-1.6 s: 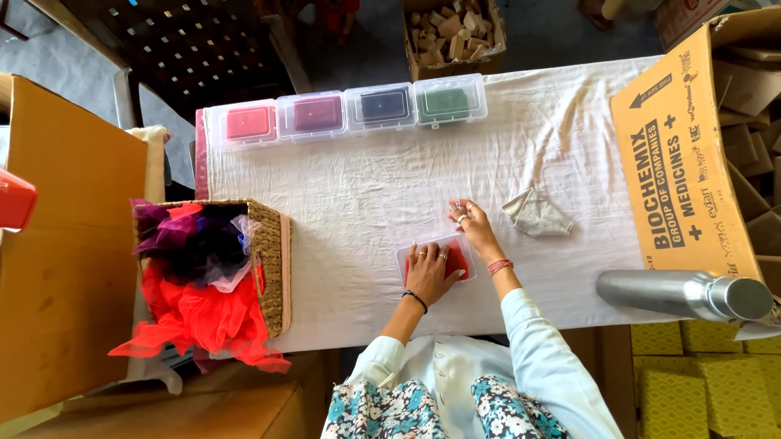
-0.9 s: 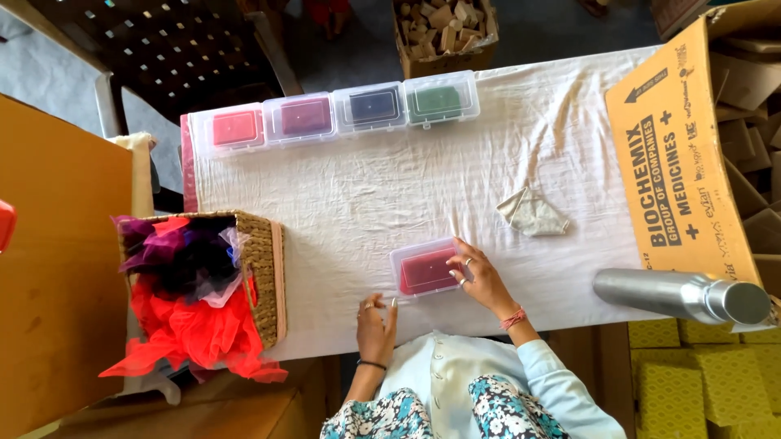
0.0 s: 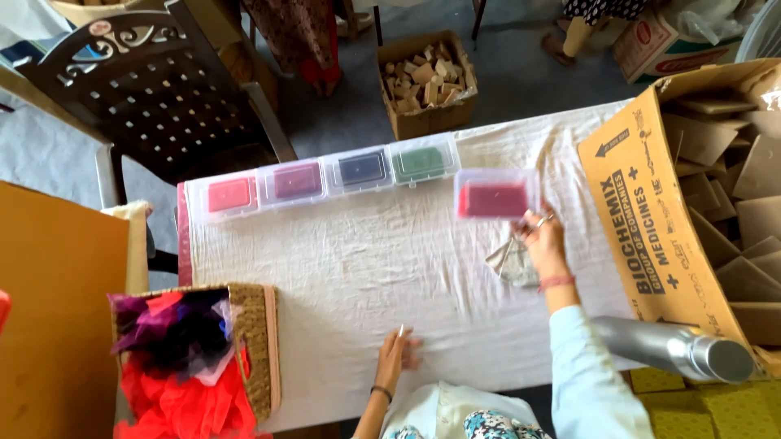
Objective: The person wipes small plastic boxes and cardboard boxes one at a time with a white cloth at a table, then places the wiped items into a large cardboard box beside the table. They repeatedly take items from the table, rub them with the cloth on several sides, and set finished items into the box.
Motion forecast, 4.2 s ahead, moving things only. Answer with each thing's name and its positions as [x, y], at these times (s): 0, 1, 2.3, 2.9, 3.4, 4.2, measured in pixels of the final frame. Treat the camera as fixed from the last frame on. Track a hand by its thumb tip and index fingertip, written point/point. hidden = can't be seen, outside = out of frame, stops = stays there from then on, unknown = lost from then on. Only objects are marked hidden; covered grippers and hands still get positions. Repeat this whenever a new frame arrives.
clear plastic box with dark red contents: [497, 196] [494, 131] [466, 149] stops
left hand: [402, 332]/[411, 331] [391, 320]/[409, 324] [438, 337]/[446, 337] [367, 348]/[375, 343] [356, 352]/[363, 347] [359, 350]/[367, 349]
right hand: [529, 214]/[536, 195] [521, 138]/[523, 134] [571, 369]/[585, 359] [666, 265]/[670, 244] [660, 257]/[681, 229] [734, 227]/[750, 221]

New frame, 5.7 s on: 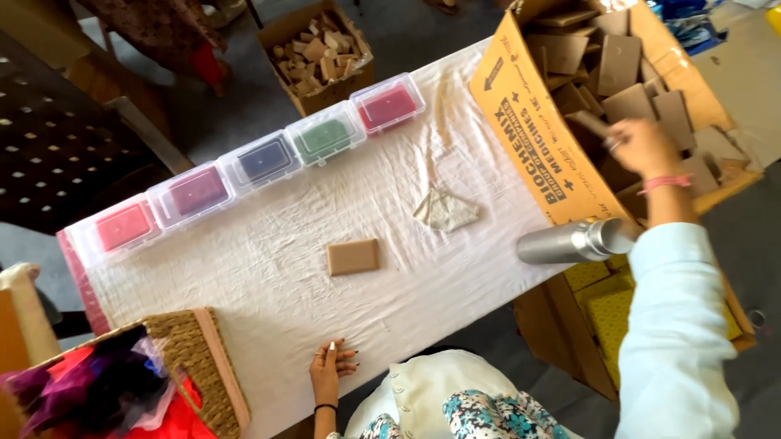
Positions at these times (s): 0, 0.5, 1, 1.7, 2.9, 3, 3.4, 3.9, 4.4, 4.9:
small flat brown box with slots: [591, 124] [380, 247] [346, 276] [349, 271] [341, 293] [340, 293] [346, 290] [337, 305] [339, 294] [329, 304]
white wiping cloth: [445, 210] [445, 210] [431, 226] [345, 276] [368, 273] [377, 274] [370, 268] [328, 298] [343, 291] [319, 304]
left hand: [329, 345]/[339, 341] [333, 354]/[344, 352] [353, 329]/[334, 319] [343, 276]/[342, 257] [317, 296]/[333, 271] [317, 297]/[332, 272] [324, 295]/[337, 271] [315, 303]/[346, 275] [322, 297]/[345, 272] [314, 299]/[339, 269]
right hand: [612, 143]/[612, 127] [396, 239]/[389, 236] [436, 241]/[435, 220] [366, 284]/[353, 267] [389, 260]/[383, 256] [398, 252]/[394, 252] [375, 275]/[374, 269] [336, 308]/[316, 295] [356, 302]/[339, 284] [342, 313]/[321, 299]

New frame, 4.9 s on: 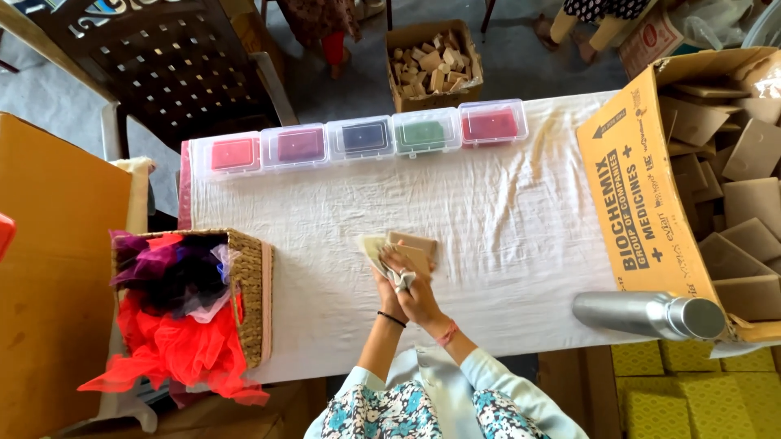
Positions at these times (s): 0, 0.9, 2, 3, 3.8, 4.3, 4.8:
small flat brown box with slots: [388, 267] [402, 259] [396, 259] [399, 262] [417, 262] [412, 262] [410, 257]
white wiping cloth: [386, 259] [416, 247] [438, 250] [411, 248] [434, 252] [424, 256] [425, 251]
left hand: [376, 258]/[406, 240] [380, 256]/[405, 242] [366, 248]/[411, 239] [383, 256]/[405, 245] [419, 274]/[419, 269] [418, 273]/[416, 258] [416, 271]/[415, 249]
right hand: [398, 278]/[384, 258] [421, 256]/[413, 235] [439, 274]/[440, 264] [425, 267]/[408, 248] [445, 260]/[438, 243] [432, 265]/[425, 255] [422, 260]/[424, 245]

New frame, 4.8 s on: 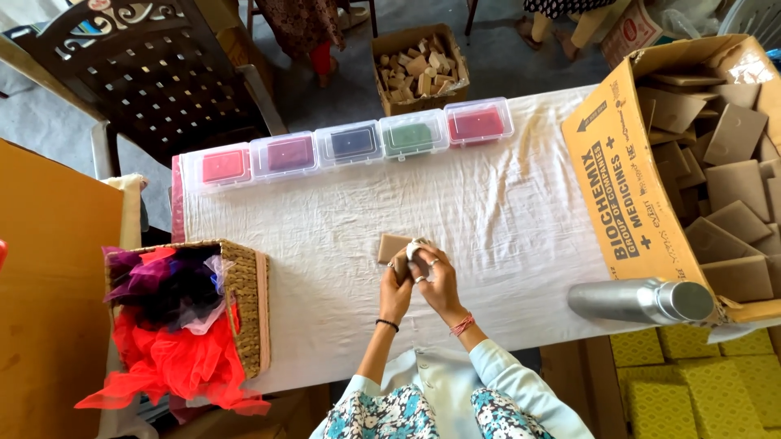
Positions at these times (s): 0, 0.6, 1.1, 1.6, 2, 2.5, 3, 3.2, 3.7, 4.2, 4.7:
small flat brown box with slots: [404, 261] [406, 264] [409, 245] [391, 245] [398, 247] [420, 249] [386, 278] [389, 276] [381, 274] [383, 274] [391, 272]
white wiping cloth: [417, 254] [422, 251] [416, 247] [416, 235] [421, 237] [393, 263] [415, 256] [410, 251] [395, 258] [394, 259] [413, 246]
left hand: [410, 274]/[409, 253] [412, 273]/[407, 258] [390, 254]/[403, 251] [376, 250]/[385, 238] [373, 253]/[390, 241] [364, 254]/[391, 237] [340, 266]/[388, 239] [348, 264]/[394, 240] [348, 257]/[383, 235] [360, 256]/[391, 236] [362, 251]/[394, 233]
right hand: [415, 264]/[416, 248] [429, 252]/[421, 241] [416, 281]/[406, 266] [417, 263]/[403, 238] [421, 247]/[425, 224] [395, 270]/[393, 255] [426, 255]/[422, 243] [408, 273]/[402, 250] [396, 283]/[387, 268] [389, 279]/[380, 259] [416, 266]/[404, 239]

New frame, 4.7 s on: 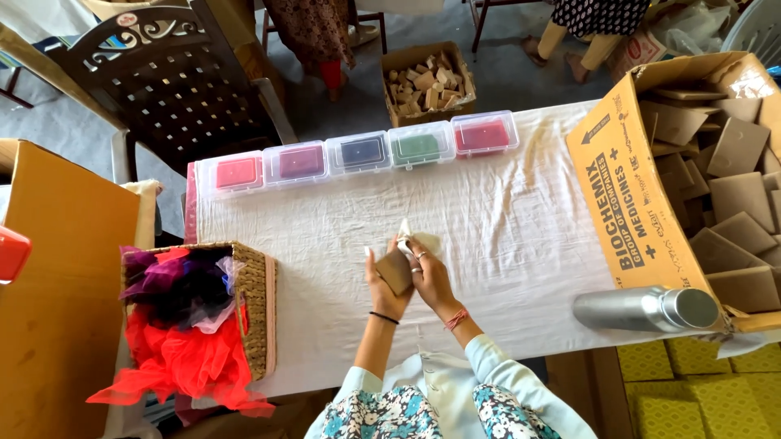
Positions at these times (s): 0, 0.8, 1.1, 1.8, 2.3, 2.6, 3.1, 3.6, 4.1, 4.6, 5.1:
small flat brown box with slots: [394, 271] [388, 272] [387, 277] [379, 277] [383, 276] [376, 273] [384, 272] [388, 276] [386, 273] [380, 273] [382, 280]
white wiping cloth: [416, 245] [410, 246] [396, 249] [389, 261] [397, 254] [386, 258] [394, 255] [400, 248] [406, 247] [394, 254] [394, 252]
left hand: [367, 250]/[398, 233] [354, 255]/[386, 236] [368, 259]/[393, 246] [352, 257]/[384, 236] [364, 259]/[392, 242] [349, 254]/[383, 232] [365, 260]/[398, 241] [358, 257]/[395, 242] [355, 257]/[393, 238] [352, 258]/[391, 243] [362, 259]/[394, 249]
right hand: [419, 265]/[407, 239] [412, 262]/[399, 245] [402, 276]/[392, 268] [392, 296]/[373, 277] [397, 281]/[384, 267] [389, 293]/[373, 273] [393, 283]/[379, 266] [403, 267]/[395, 249] [404, 274]/[398, 253] [394, 292]/[382, 273] [393, 283]/[385, 264]

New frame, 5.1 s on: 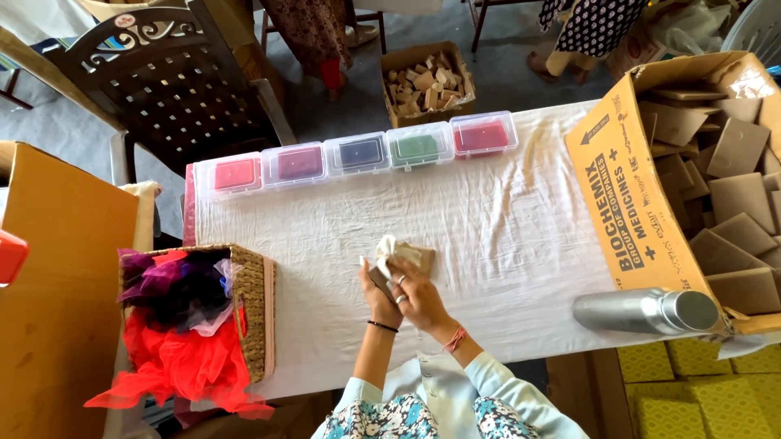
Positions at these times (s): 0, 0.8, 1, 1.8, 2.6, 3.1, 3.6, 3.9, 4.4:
right hand: [393, 285]/[385, 266] [401, 272]/[391, 269] [407, 282]/[398, 271] [410, 285]/[400, 268] [408, 272]/[403, 251] [388, 291]/[377, 272] [393, 283]/[382, 263] [390, 285]/[379, 266] [410, 271]/[396, 252]

